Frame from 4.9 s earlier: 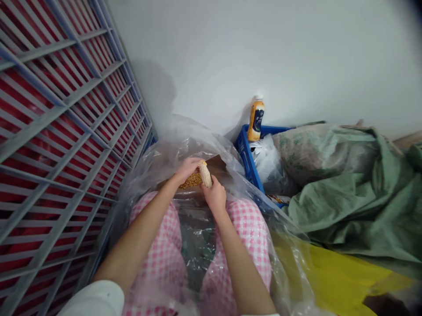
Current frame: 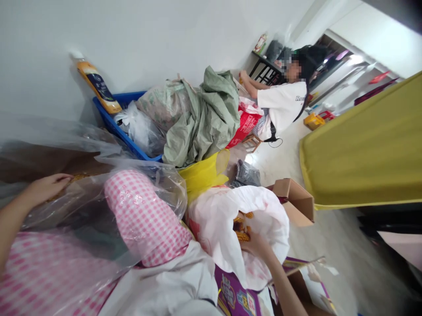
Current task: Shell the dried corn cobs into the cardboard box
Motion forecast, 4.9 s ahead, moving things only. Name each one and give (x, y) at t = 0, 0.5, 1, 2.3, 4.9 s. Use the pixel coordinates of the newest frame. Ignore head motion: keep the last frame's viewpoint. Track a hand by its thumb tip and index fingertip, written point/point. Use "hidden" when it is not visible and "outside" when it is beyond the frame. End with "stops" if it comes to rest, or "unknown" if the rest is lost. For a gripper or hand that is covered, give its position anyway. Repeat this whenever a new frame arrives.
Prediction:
white plastic bag: (241, 233) (241, 233) (245, 230) (241, 223) (239, 198)
left hand: (72, 177)/(70, 181) (173, 202)/(174, 183) (213, 196)/(220, 188) (219, 200)/(225, 183) (222, 195)/(227, 189)
right hand: (239, 242)/(241, 237) (234, 240)/(234, 228) (241, 237)/(236, 224) (268, 219)/(276, 212) unknown

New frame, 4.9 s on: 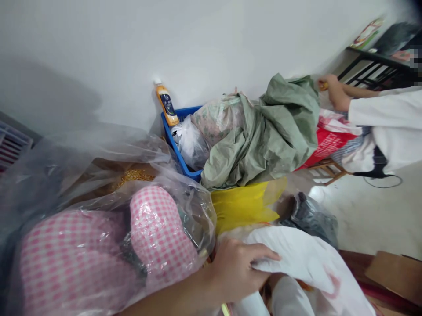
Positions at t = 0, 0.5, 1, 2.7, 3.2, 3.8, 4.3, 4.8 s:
plump yellow corn cob: hidden hidden hidden hidden hidden (290, 306) outside (198, 237)
white plastic bag: (300, 272) (308, 283) outside outside outside outside outside outside
green-handled screwdriver: hidden hidden hidden hidden hidden hidden outside (209, 270)
left hand: (272, 271)/(283, 262) (267, 262)/(282, 255) (273, 261)/(281, 253) (289, 258)/(276, 264) (285, 255)/(275, 260) (281, 250)/(274, 249) outside/(292, 294) (162, 290)/(194, 268)

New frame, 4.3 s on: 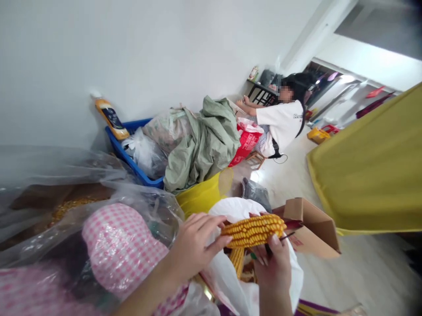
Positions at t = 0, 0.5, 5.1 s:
plump yellow corn cob: (253, 231) (169, 207) (65, 170)
green-handled screwdriver: (269, 248) (180, 219) (102, 254)
left hand: (231, 245)/(229, 222) (151, 243)/(171, 236) (19, 214)/(52, 226)
right hand: (269, 235)/(262, 217) (189, 179)/(174, 179) (77, 235)/(84, 246)

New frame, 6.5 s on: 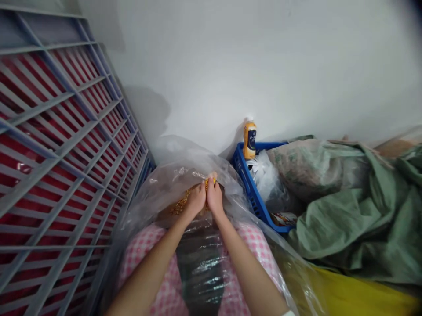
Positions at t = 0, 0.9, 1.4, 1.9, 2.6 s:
plump yellow corn cob: (208, 185) (200, 185) (201, 182) (201, 181) (202, 190)
green-handled screwdriver: hidden (210, 183) (207, 193) (212, 193) (208, 197)
right hand: (211, 177)/(206, 184) (209, 184)/(203, 185) (208, 193)/(205, 201) (209, 191)/(213, 204) (207, 197)/(207, 206)

